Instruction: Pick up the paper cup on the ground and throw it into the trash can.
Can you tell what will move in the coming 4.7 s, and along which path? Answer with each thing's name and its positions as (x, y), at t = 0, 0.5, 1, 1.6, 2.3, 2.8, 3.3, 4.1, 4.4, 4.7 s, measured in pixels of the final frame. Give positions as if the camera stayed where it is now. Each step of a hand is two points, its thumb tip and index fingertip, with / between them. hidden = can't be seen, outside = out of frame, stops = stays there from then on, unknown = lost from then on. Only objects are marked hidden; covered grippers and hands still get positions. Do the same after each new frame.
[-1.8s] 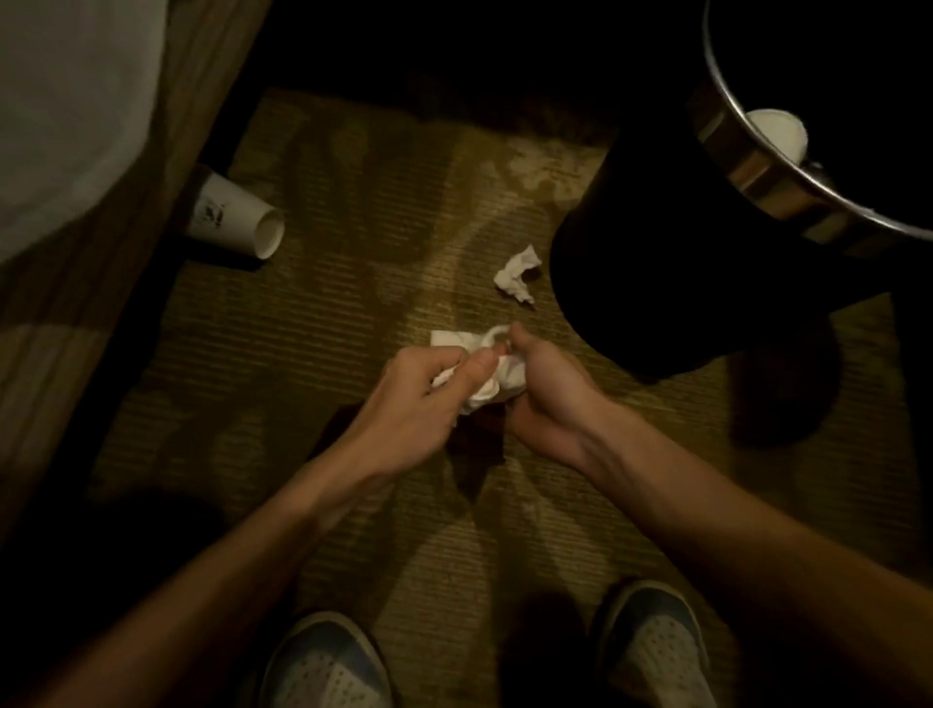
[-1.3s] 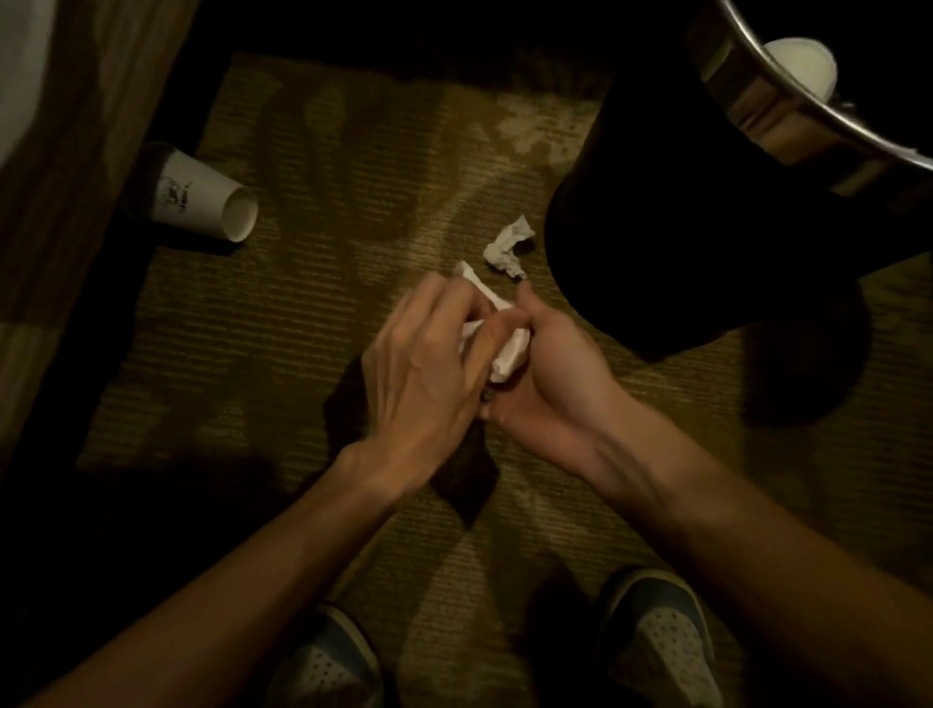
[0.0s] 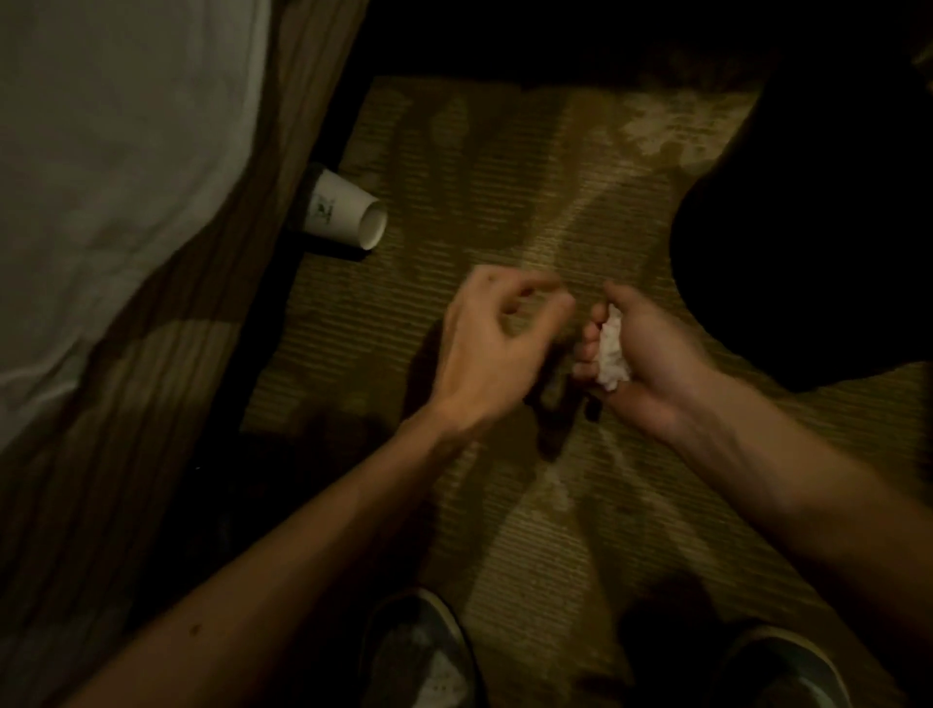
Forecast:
crumpled white tissue wad: (611, 350) (590, 353) (600, 370) (781, 299) outside hidden hidden hidden hidden hidden
white paper cup with small logo: (343, 210) (342, 203) (478, 313) hidden outside hidden hidden hidden hidden hidden
left hand: (564, 299)/(562, 275) (392, 180)/(400, 227) (509, 323)/(518, 364) unknown
right hand: (595, 287)/(570, 309) (571, 294)/(571, 322) (593, 292)/(582, 335) unknown

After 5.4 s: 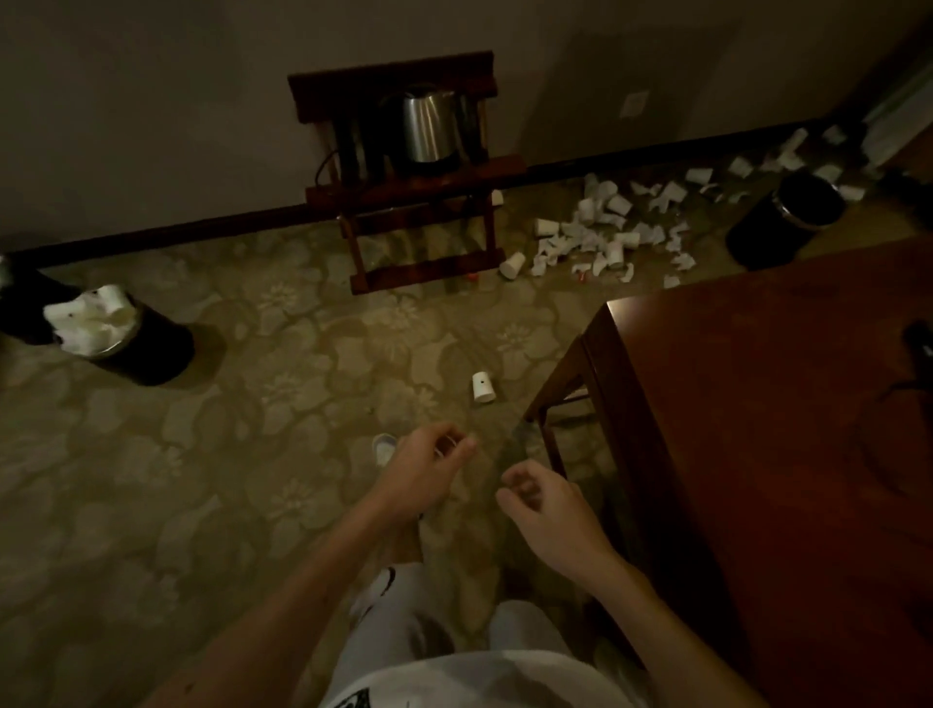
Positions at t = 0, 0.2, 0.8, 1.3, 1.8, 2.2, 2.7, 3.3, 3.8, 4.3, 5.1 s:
white paper cup with black dot drawing: (483, 387) (483, 387) (483, 387) (483, 387) (462, 368) (450, 284) (498, 281) (494, 314) (525, 282) (546, 270) (586, 331)
paper cup with blue smiley: (512, 266) (512, 266) (512, 266) (512, 266) (512, 266) (512, 266) (512, 266) (512, 266) (512, 266) (512, 266) (545, 284)
left hand: (475, 438)/(474, 451) (462, 344)/(460, 349) (457, 379)/(455, 382) (473, 379)/(472, 372) (464, 348)/(458, 352) (459, 272)/(455, 269) (493, 257)/(496, 264) (470, 287)/(471, 279) (503, 292)/(504, 287) (520, 254)/(518, 258) (551, 288)/(540, 288)
right hand: (494, 486)/(495, 481) (486, 385)/(487, 382) (478, 388)/(475, 395) (484, 382)/(485, 383) (468, 360)/(467, 367) (458, 283)/(459, 291) (491, 271)/(497, 275) (494, 295)/(500, 315) (532, 268)/(524, 278) (553, 257)/(549, 264) (597, 324)/(592, 323)

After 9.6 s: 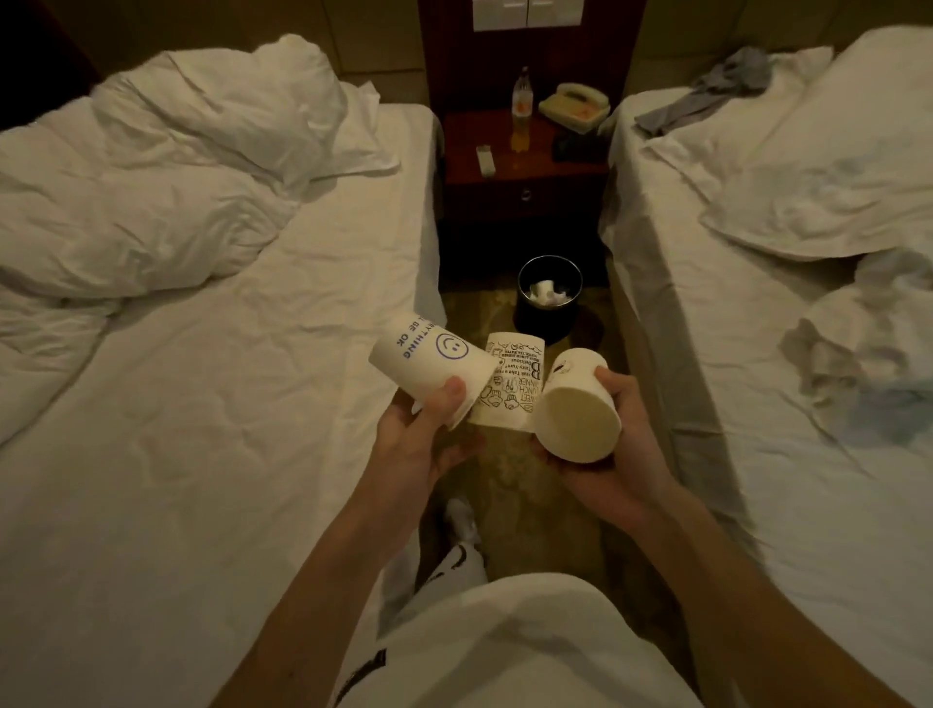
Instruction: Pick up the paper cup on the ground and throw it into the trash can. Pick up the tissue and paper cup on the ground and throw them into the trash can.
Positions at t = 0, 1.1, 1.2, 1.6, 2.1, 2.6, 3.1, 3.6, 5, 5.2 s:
white paper cup with black dot drawing: (576, 406) (592, 221) (590, 225) (575, 274) (565, 277) (554, 273) (545, 260) (563, 272) hidden hidden
paper cup with blue smiley: (432, 366) (541, 198) (541, 212) (540, 266) (543, 256) hidden hidden hidden hidden hidden
paper cup with black text and doodles: (509, 382) (565, 223) (566, 229) (556, 274) (546, 274) (543, 270) (543, 270) (543, 270) hidden hidden
left hand: (456, 393)/(455, 370) (555, 198)/(551, 214) (554, 209)/(548, 231) (550, 265)/(538, 284) (545, 255)/(548, 274) (554, 257)/(548, 267) (548, 268)/(541, 258) (548, 279)/(550, 272) (730, 320)/(740, 347) (729, 581)/(722, 579)
right hand: (587, 380)/(566, 382) (597, 204)/(581, 220) (596, 211)/(583, 223) (581, 261)/(571, 272) (572, 267)/(559, 272) (558, 260)/(545, 271) (551, 283)/(560, 285) (551, 283)/(548, 286) (604, 407)/(619, 419) (580, 573)/(587, 609)

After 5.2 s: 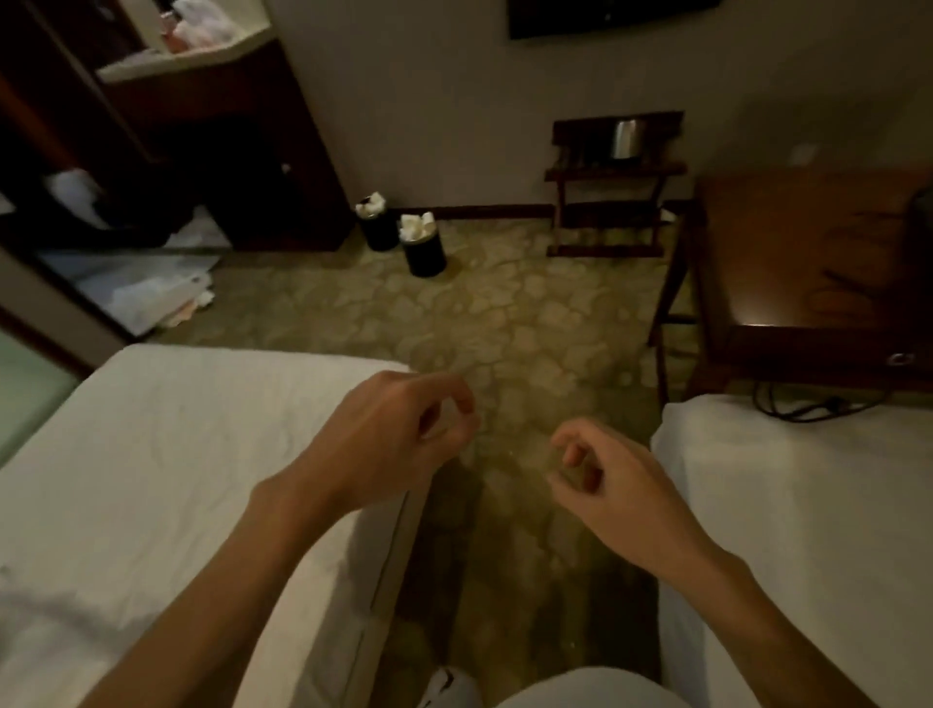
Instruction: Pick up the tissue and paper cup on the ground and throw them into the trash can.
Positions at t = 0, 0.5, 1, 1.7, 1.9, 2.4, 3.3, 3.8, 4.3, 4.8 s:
crumpled white tissue: hidden hidden hidden (703, 260) (703, 260) (703, 260) (703, 260) (703, 260) (713, 254) (743, 240)
left hand: (483, 414)/(479, 423) (497, 247)/(498, 255) (561, 151)/(558, 155) (663, 114)/(660, 112) (692, 109)/(689, 106) (741, 131)/(737, 132) (720, 232)/(717, 236) (710, 236)/(708, 240) (715, 232)/(717, 240) (738, 213)/(745, 226)
right hand: (543, 479)/(546, 453) (522, 293)/(531, 284) (571, 189)/(582, 181) (662, 129)/(671, 127) (683, 124)/(689, 126) (739, 136)/(742, 140) (740, 227)/(739, 233) (720, 239)/(715, 246) (732, 238)/(722, 242) (749, 221)/(734, 228)

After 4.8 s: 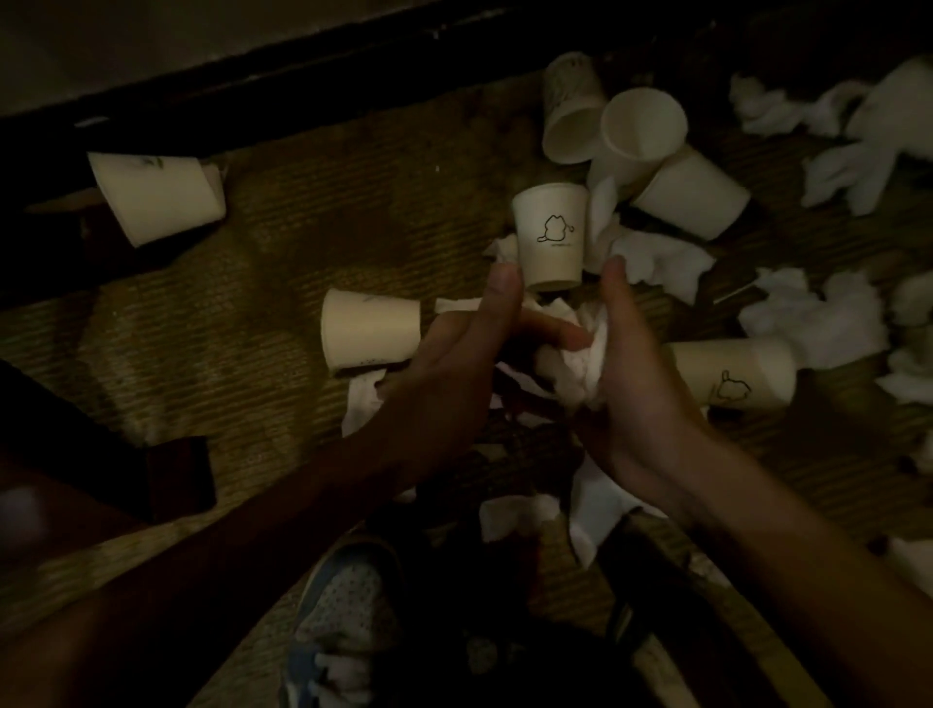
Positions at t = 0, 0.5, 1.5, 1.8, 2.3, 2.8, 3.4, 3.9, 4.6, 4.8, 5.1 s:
crumpled white tissue: (576, 358) (525, 405) (483, 419) (537, 395) (538, 411) (562, 407) (567, 417) (553, 418) (562, 420) (564, 420) (539, 378)
long crumpled white tissue: (364, 404) (370, 453) (439, 515) (538, 457) (530, 484) (573, 477) (568, 487) (568, 519) (578, 521) (575, 509) (524, 504)
red candy wrapper: hidden (418, 451) (418, 451) (418, 451) (441, 454) hidden hidden hidden hidden hidden hidden
small white tissue scrap: (519, 514) (519, 514) (519, 514) (519, 514) (519, 514) (519, 514) (514, 450) (534, 450) hidden hidden hidden
small ragged tissue scrap: hidden hidden (477, 575) (477, 575) (477, 575) (477, 575) (477, 575) (477, 575) (468, 537) (466, 528) (484, 457)
red candy wrapper: (526, 555) (526, 555) (526, 555) (526, 555) (526, 555) (526, 555) (526, 555) hidden hidden hidden (520, 409)
left hand: (510, 260)/(585, 349) (371, 460)/(385, 483) (411, 436)/(461, 455) (386, 362)/(442, 392) (442, 391)/(467, 432) (487, 413)/(494, 429) (498, 434)/(495, 442) (518, 440)/(545, 432) (521, 582)/(526, 545) (499, 511)/(502, 493) (536, 441)/(512, 384)
right hand: (597, 262)/(509, 292) (494, 366)/(506, 430) (448, 369)/(406, 413) (521, 331)/(510, 342) (526, 359)/(510, 366) (543, 351)/(518, 364) (552, 363)/(531, 373) (515, 399)/(490, 398) (530, 408)/(512, 397) (539, 394)/(523, 386) (544, 328)/(481, 351)

